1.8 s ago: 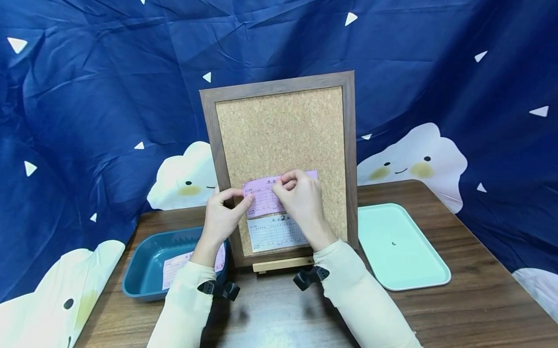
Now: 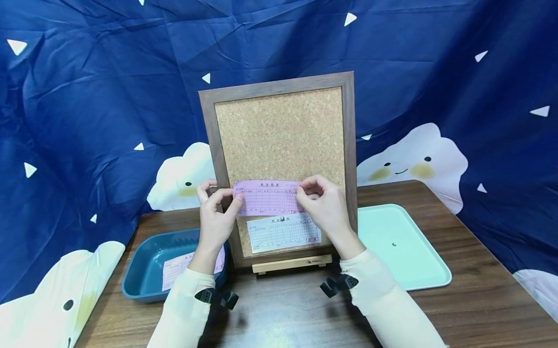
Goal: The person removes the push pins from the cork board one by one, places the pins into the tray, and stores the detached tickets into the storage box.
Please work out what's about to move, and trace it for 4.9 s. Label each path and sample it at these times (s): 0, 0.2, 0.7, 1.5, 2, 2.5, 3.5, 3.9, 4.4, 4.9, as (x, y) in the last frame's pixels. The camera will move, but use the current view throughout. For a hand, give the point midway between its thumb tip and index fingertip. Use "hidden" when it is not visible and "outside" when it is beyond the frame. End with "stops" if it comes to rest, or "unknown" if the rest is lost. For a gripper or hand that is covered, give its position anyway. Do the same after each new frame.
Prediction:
pink paper ticket: (271, 197) (268, 197) (264, 195) (251, 190) (247, 189) (244, 192) (240, 193) (234, 197) (229, 199) (225, 201)
orange push pin: (299, 187) (301, 187) (305, 187) (310, 186) (312, 186) (316, 186) (322, 185) (327, 186) (337, 186) (343, 189)
left hand: (248, 196) (245, 196) (239, 195) (226, 194) (221, 196) (218, 194) (213, 196) (208, 199) (201, 203) (197, 206)
right hand: (306, 189) (308, 189) (313, 187) (318, 186) (320, 187) (324, 187) (330, 185) (335, 186) (345, 187) (351, 190)

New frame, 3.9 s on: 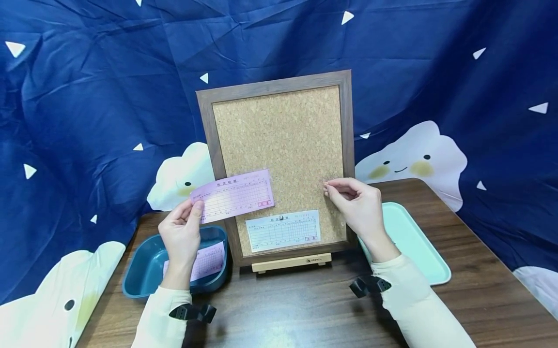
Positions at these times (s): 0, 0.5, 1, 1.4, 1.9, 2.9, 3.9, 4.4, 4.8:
pink paper ticket: (233, 196) (228, 198) (223, 201) (220, 203) (217, 206) (205, 215) (193, 223) (188, 227) (184, 231)
orange push pin: (325, 185) (335, 185) (342, 188) (348, 190) (355, 192) (362, 202) (373, 209) (379, 213) (384, 215)
left hand: (206, 199) (200, 202) (196, 206) (192, 208) (190, 208) (179, 218) (166, 227) (161, 231) (158, 234)
right hand: (334, 185) (343, 186) (350, 188) (356, 191) (364, 193) (371, 203) (381, 209) (388, 213) (392, 215)

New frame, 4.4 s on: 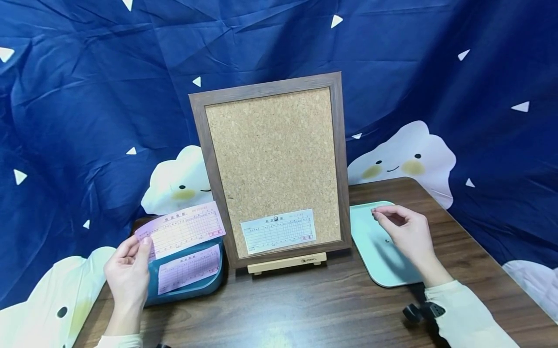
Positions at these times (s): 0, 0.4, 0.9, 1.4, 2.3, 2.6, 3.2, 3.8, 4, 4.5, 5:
pink paper ticket: (182, 230) (184, 231) (180, 238) (176, 245) (173, 258) (174, 259) (174, 263) (197, 268) stops
orange push pin: (372, 212) (377, 214) (382, 215) (389, 220) (392, 224) (393, 227) (386, 249) stops
left hand: (155, 234) (152, 238) (148, 243) (143, 252) (144, 258) (146, 259) (150, 259) (152, 253) (154, 251) (165, 246) (175, 244)
right hand: (381, 212) (384, 214) (390, 216) (397, 219) (402, 224) (402, 225) (402, 226) (402, 227) (402, 226) (401, 222) (396, 218)

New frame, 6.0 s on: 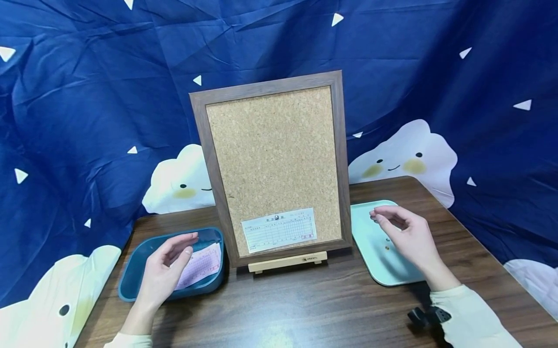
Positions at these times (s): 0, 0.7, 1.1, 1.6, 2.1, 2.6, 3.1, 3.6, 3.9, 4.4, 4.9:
left hand: (200, 240) (211, 239) (215, 239) (224, 241) (232, 239) (236, 237) (242, 236) (246, 233) (248, 232) (251, 231) (253, 233)
right hand: (382, 214) (372, 214) (366, 215) (358, 216) (350, 216) (343, 218) (335, 219) (327, 220) (319, 222) (302, 222) (301, 219)

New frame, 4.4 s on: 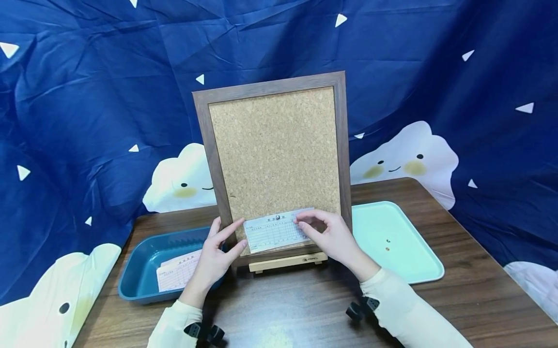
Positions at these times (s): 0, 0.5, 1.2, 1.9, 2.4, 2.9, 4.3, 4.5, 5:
left hand: (252, 230) (254, 233) (258, 239) (260, 238) stops
right hand: (303, 222) (302, 219) (298, 222) (289, 221) stops

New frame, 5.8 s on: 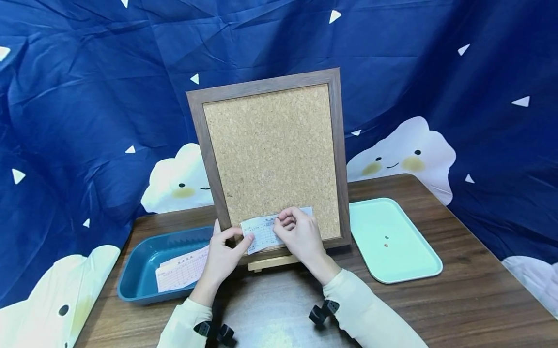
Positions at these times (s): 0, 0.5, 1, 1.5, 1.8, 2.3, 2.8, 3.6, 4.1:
pale blue paper ticket: (275, 231) (275, 231) (275, 231) (270, 228) (268, 229) (265, 230) (263, 230) (255, 226) (250, 225)
dark push pin: (277, 217) (278, 218) (279, 219) (281, 220) (282, 220) (284, 219) (286, 219) (291, 219) (294, 220)
left hand: (258, 236) (258, 236) (258, 237) (251, 235) (250, 235) (246, 237) (243, 237) (236, 235) (230, 235)
right hand: (284, 222) (284, 222) (285, 223) (287, 223) (288, 223) (290, 222) (293, 222) (298, 222) (301, 221)

